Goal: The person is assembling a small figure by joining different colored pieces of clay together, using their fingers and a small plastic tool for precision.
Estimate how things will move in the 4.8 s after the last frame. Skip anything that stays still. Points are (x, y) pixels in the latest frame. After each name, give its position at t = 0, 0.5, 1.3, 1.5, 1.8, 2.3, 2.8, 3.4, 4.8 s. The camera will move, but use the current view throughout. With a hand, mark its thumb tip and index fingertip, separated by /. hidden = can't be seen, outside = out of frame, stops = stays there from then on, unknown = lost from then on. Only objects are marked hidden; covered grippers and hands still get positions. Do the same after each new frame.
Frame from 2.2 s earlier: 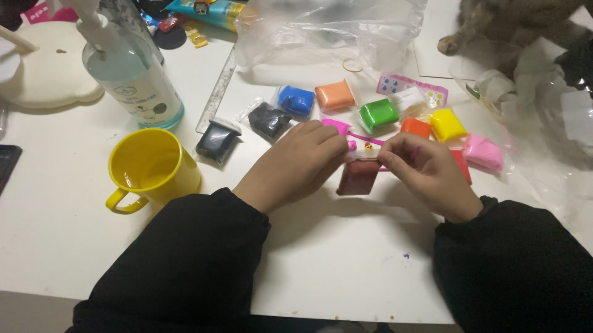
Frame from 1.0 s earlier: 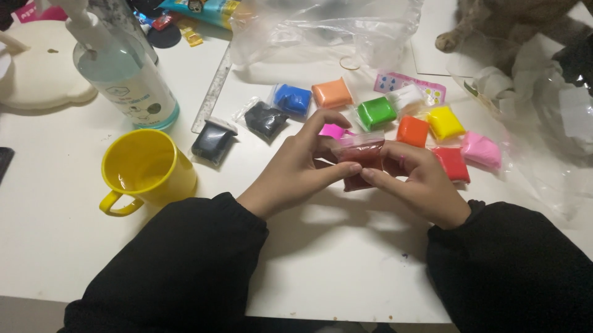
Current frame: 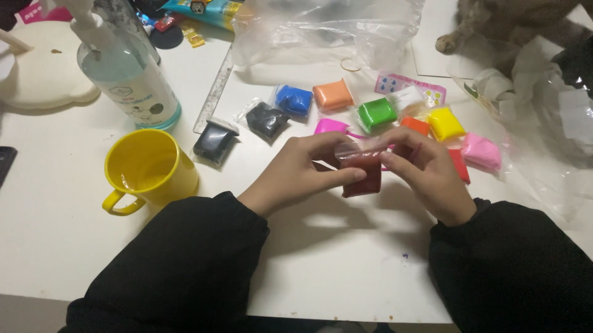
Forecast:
bag of brown clay: (361, 170) (354, 180) (376, 173) (370, 180) (333, 182) (284, 167) (280, 167) (274, 167) (274, 167)
bag of red clay: (458, 165) (458, 165) (458, 165) (458, 165) (456, 165) (453, 166) (450, 166) (382, 174) (414, 200)
pink plastic sculpting tool: hidden hidden hidden hidden hidden (472, 152) (474, 149) (432, 177) hidden
left hand: (362, 176)/(359, 151) (355, 169)/(357, 163) (349, 169)/(343, 167) (344, 174)/(348, 172) (324, 157)/(309, 173) (275, 127)/(258, 138) (325, 143)/(311, 156) (358, 161)/(356, 166) (374, 192)/(349, 193)
right hand: (375, 154)/(368, 145) (369, 172)/(371, 169) (388, 155)/(388, 157) (386, 157)/(386, 160) (406, 160)/(406, 155) (443, 177)/(443, 157) (439, 183)/(457, 145) (386, 195)/(377, 161) (414, 183)/(412, 186)

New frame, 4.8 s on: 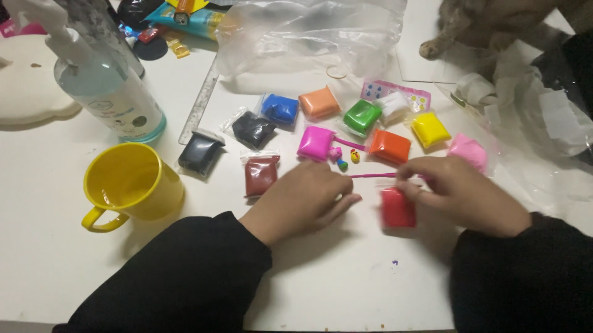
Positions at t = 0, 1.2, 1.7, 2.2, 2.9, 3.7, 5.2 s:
bag of red clay: (398, 206) (431, 191) stops
pink plastic sculpting tool: hidden (394, 192) (391, 191) (415, 187) (403, 190) hidden (333, 197)
small piece of brown clay: hidden (351, 176) (347, 175) (368, 161) (360, 180) hidden hidden
left hand: (359, 199)/(335, 201) (348, 177)/(344, 174) (343, 178)/(341, 167) (342, 164)/(355, 147) (344, 173)/(361, 164) (354, 203)/(345, 203) (306, 195)/(299, 202)
right hand: (400, 188)/(398, 191) (353, 179)/(350, 169) (353, 178)/(348, 169) (378, 160)/(377, 160) (356, 179)/(359, 177) (336, 218)/(340, 165) (354, 201)/(350, 196)

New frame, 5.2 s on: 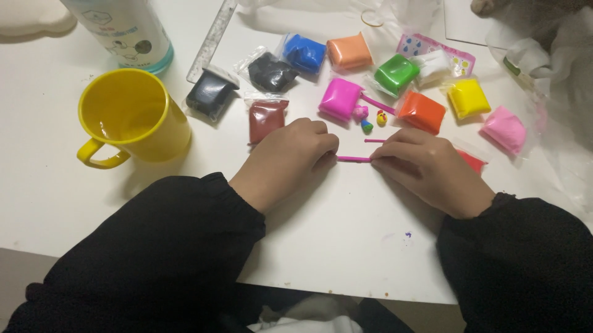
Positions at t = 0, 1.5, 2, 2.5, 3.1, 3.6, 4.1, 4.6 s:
pink plastic sculpting tool: (354, 159) (354, 162) (355, 170) (357, 166) (360, 147) (368, 143) (369, 148) (360, 149)
left hand: (324, 154)/(316, 161) (320, 156)/(316, 161) (324, 160)/(317, 165) (321, 155)/(319, 160) (324, 139)/(334, 132) (353, 159)/(359, 154) (340, 143)/(329, 148) (328, 149)/(334, 156)
right hand: (377, 167)/(373, 160) (375, 170)/(374, 167) (375, 177)/(378, 174) (378, 174)/(377, 170) (384, 155)/(388, 156) (392, 154)/(393, 152) (390, 147)/(393, 147) (381, 158)/(380, 153)

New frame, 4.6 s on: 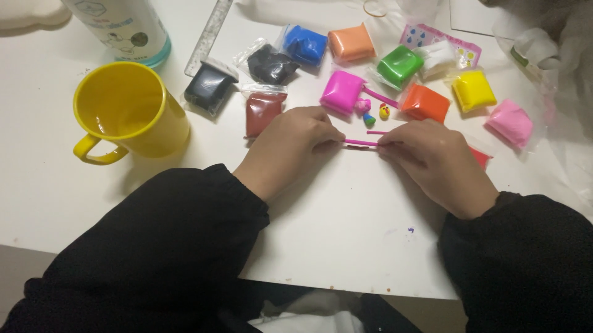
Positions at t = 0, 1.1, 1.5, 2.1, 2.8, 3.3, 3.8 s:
pink plastic sculpting tool: (361, 143) (361, 154) (362, 163) (368, 147) (362, 158) (361, 165) (360, 163)
small piece of brown clay: (359, 147) (358, 155) (358, 158) (357, 159) (359, 162) hidden hidden
left hand: (329, 143)/(335, 151) (324, 152)/(325, 163) (329, 158)/(328, 165) (329, 144)/(326, 151) (324, 158)/(325, 163) (332, 164)/(335, 171) (327, 162)/(334, 168)
right hand: (383, 153)/(381, 147) (384, 163)/(381, 159) (386, 169)/(385, 171) (397, 153)/(396, 151) (385, 166)/(379, 159) (384, 167)/(381, 169) (384, 166)/(380, 166)

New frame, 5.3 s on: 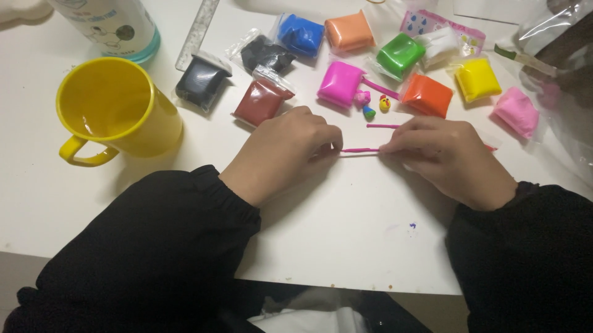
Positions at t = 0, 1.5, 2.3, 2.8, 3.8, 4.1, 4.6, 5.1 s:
pink plastic sculpting tool: (359, 150) (360, 131) (359, 142) (359, 134) (358, 128) (358, 135) (357, 143) (355, 158)
small piece of brown clay: (358, 154) (356, 137) (356, 137) hidden hidden hidden (355, 147) (357, 154)
left hand: (330, 152)/(330, 156) (328, 126)/(326, 131) (329, 136)/(330, 141) (327, 128)/(328, 118) (333, 119)/(332, 121) (331, 127)/(328, 130) (327, 136)/(322, 142) (310, 153)/(315, 161)
right hand: (394, 159)/(384, 151) (383, 138)/(381, 130) (383, 151)/(382, 144) (382, 139)/(379, 137) (382, 138)/(377, 131) (385, 143)/(378, 136) (385, 152)/(376, 143) (385, 167)/(377, 159)

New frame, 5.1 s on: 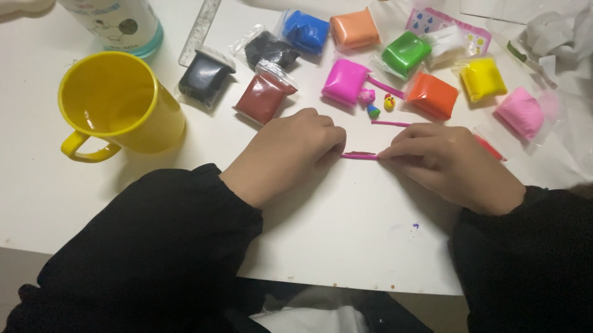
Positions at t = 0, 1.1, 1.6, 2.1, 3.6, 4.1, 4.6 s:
pink plastic sculpting tool: (359, 157) (359, 138) (360, 148) (367, 131) (361, 136) (359, 141) (359, 123)
small piece of brown clay: (361, 153) (360, 145) (361, 145) (361, 137) (360, 138) (360, 135) (359, 127)
left hand: (314, 152)/(320, 159) (322, 130)/(326, 133) (325, 139)/(333, 129) (330, 121)/(325, 122) (320, 129)/(320, 137) (317, 132)/(320, 140) (315, 117)/(323, 121)
right hand: (390, 166)/(382, 159) (386, 154)/(382, 145) (388, 158)/(382, 152) (391, 152)/(393, 137) (386, 146)/(382, 139) (392, 146)/(382, 140) (386, 132)/(380, 121)

